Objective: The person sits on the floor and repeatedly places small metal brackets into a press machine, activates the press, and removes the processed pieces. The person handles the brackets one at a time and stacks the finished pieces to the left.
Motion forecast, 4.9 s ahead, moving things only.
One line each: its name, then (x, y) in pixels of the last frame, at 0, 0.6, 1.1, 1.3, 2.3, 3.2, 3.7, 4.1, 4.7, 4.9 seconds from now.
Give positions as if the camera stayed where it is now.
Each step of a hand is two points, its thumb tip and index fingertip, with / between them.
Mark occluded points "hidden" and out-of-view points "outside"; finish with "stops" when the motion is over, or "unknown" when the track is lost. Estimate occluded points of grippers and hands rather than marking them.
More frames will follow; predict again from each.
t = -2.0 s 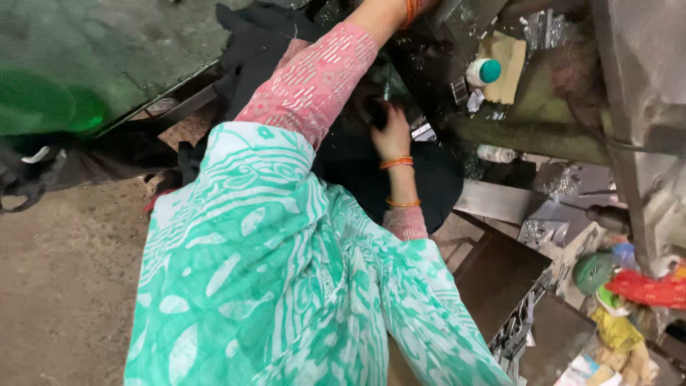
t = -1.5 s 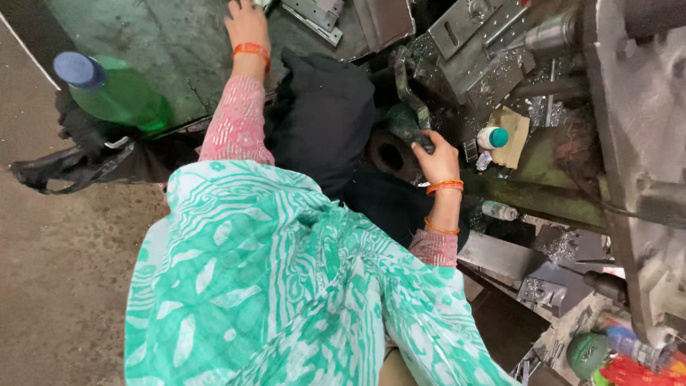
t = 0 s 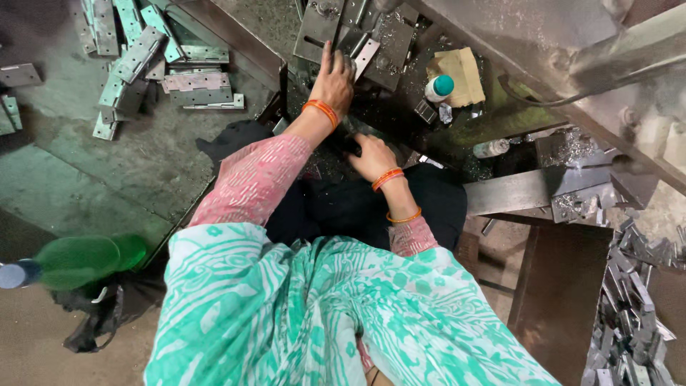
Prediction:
machine lever with black grip: (349, 142) (352, 150) (350, 166) (355, 150) (348, 174) (347, 177) (351, 159) (353, 157) (371, 176) (371, 176)
steel hinge bracket: (361, 54) (360, 43) (356, 37) (358, 38) (359, 42) (356, 41) (354, 62) (357, 66) (388, 70) (358, 73)
left hand: (349, 89)/(349, 65) (356, 78)/(349, 71) (352, 77)/(351, 56) (354, 69)/(349, 57) (359, 61)/(359, 47) (356, 48)/(353, 44) (350, 103)/(343, 98) (352, 90)/(348, 80) (346, 67)/(347, 42) (348, 88)/(345, 67)
right hand: (347, 154)/(353, 137) (351, 171)/(355, 151) (347, 178)/(349, 152) (354, 165)/(359, 143) (341, 190)/(341, 168) (342, 192)/(344, 167) (352, 169)/(352, 152) (352, 163)/(358, 146) (397, 93)/(406, 83) (365, 112)/(364, 90)

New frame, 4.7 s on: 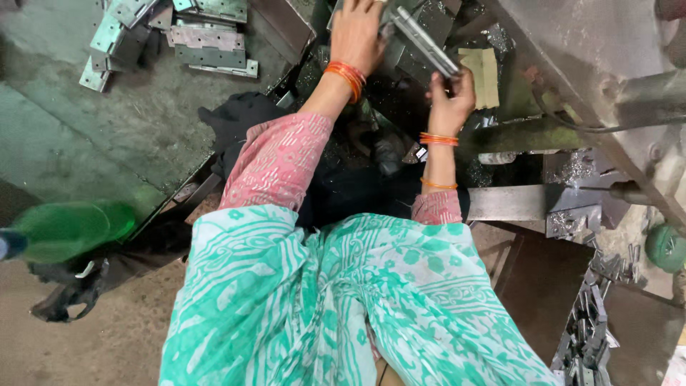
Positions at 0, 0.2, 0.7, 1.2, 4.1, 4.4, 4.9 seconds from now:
machine lever with black grip: (386, 153) (386, 153) (366, 142) (368, 139) (371, 135) (367, 136) (362, 138)
steel hinge bracket: (424, 45) (390, 43) (386, 33) (389, 27) hidden hidden hidden
steel hinge bracket: (210, 56) (210, 56) (210, 56) (210, 56) (210, 56) (213, 67) (379, 53)
left hand: (378, 33)/(385, 5) (373, 58)/(375, 34) (375, 64)/(373, 48) (378, 50)/(376, 41) unknown
right hand: (428, 71)/(440, 63) (390, 86)/(394, 62) (358, 158)/(365, 133) (364, 154)/(371, 133) (369, 145)/(372, 128) (361, 146)/(365, 129) (357, 149)/(360, 130)

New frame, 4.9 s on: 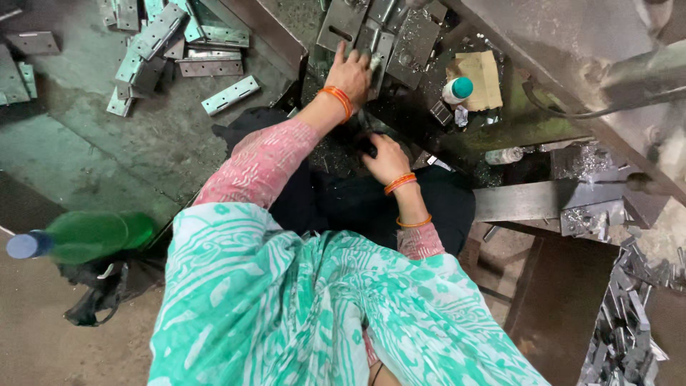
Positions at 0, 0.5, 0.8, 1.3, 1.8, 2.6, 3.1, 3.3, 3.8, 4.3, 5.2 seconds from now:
machine lever with black grip: (366, 143) (365, 145) (360, 164) (367, 149) (362, 161) (362, 163) (360, 169) (359, 167) (367, 142) (367, 141) (390, 160)
steel hinge bracket: (375, 60) (380, 31) (381, 32) (382, 25) (381, 40) (381, 32) (379, 36) (378, 38) (377, 42) (379, 46) (372, 53)
left hand: (374, 86)/(370, 60) (367, 69)/(380, 52) (375, 74)/(387, 48) (379, 53)/(375, 40) (373, 56)/(371, 50) (377, 52)/(377, 42) unknown
right hand: (362, 154)/(365, 135) (363, 162)/(369, 143) (352, 179)/(355, 157) (364, 162)/(371, 141) (357, 175)/(360, 152) (356, 172)/(359, 151) (351, 177)/(358, 155) (351, 179)/(355, 156) (365, 154)/(367, 138) (362, 150)/(369, 135) (389, 91)/(392, 78)

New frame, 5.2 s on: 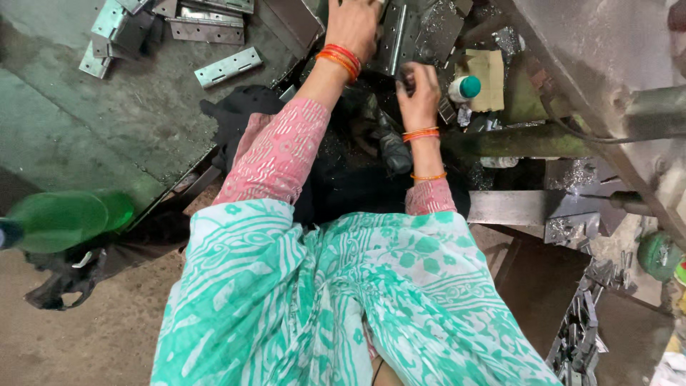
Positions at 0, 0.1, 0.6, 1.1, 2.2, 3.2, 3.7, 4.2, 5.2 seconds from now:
machine lever with black grip: (394, 151) (394, 151) (366, 151) (373, 137) (360, 156) (367, 150) (357, 159) (377, 132) (373, 132)
steel hinge bracket: (394, 39) (394, 29) (400, 24) (396, 28) (399, 24) (400, 22) (404, 14) hidden hidden
right hand: (401, 80)/(406, 66) (386, 80)/(391, 61) (357, 163)/(366, 138) (368, 149)/(377, 130) (353, 169)/(361, 146) (358, 161)/(364, 138) (346, 172)/(352, 149) (372, 141)/(376, 126) (365, 140)/(370, 126)

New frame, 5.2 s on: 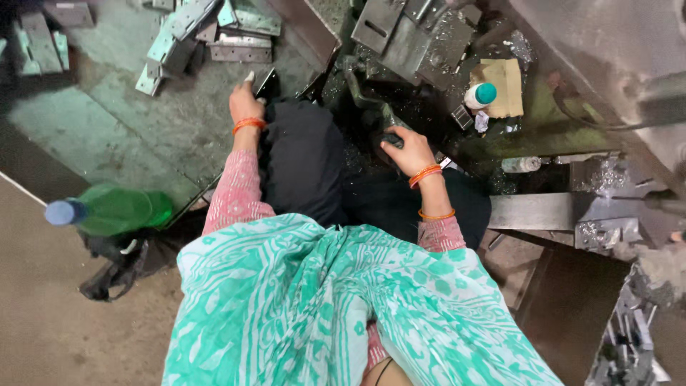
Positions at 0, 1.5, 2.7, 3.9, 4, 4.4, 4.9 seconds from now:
machine lever with black grip: (390, 135) (371, 166) (391, 143) (377, 168) (376, 166) (387, 145) (389, 143)
steel hinge bracket: (265, 85) (409, 38) (417, 29) (415, 22) (415, 21) (410, 34) (411, 48)
left hand: (265, 92)/(252, 71) (397, 77)/(398, 71) (411, 47)/(412, 33) unknown
right hand: (383, 144)/(388, 131) (362, 178)/(367, 155) (386, 156)/(394, 139) (364, 180)/(370, 157) (367, 178)/(373, 154) (385, 156)/(389, 140) (382, 151)/(390, 136)

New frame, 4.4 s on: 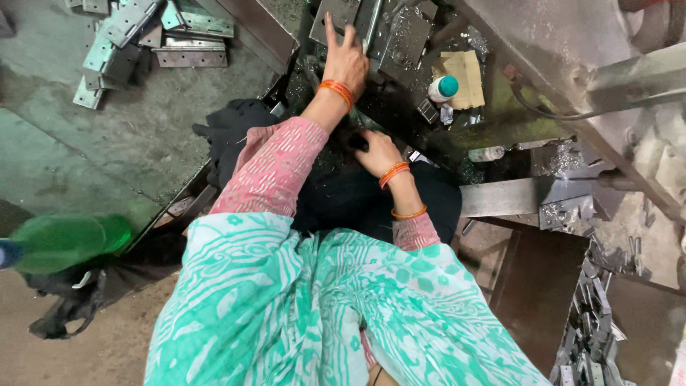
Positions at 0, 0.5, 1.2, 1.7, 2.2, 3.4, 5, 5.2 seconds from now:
machine lever with black grip: (357, 139) (359, 137) (378, 155) (378, 155) (354, 163) (358, 151) (358, 141) (350, 165)
steel hinge bracket: (371, 25) (373, 38) (407, 58) (372, 41) (375, 35) (371, 40) (376, 28) (375, 29)
left hand: (360, 66)/(354, 60) (363, 64)/(357, 54) (369, 41)/(369, 12) (370, 85)/(362, 56) (359, 65)/(365, 50) (361, 73)/(362, 54) (364, 44)/(367, 32) (365, 45)/(364, 41)
right hand: (356, 150)/(358, 134) (353, 146)/(360, 130) (419, 74)/(432, 62) (371, 99)/(373, 79) (346, 173)/(355, 149) (356, 168)/(358, 143) (361, 157)/(365, 135) (344, 170)/(348, 147)

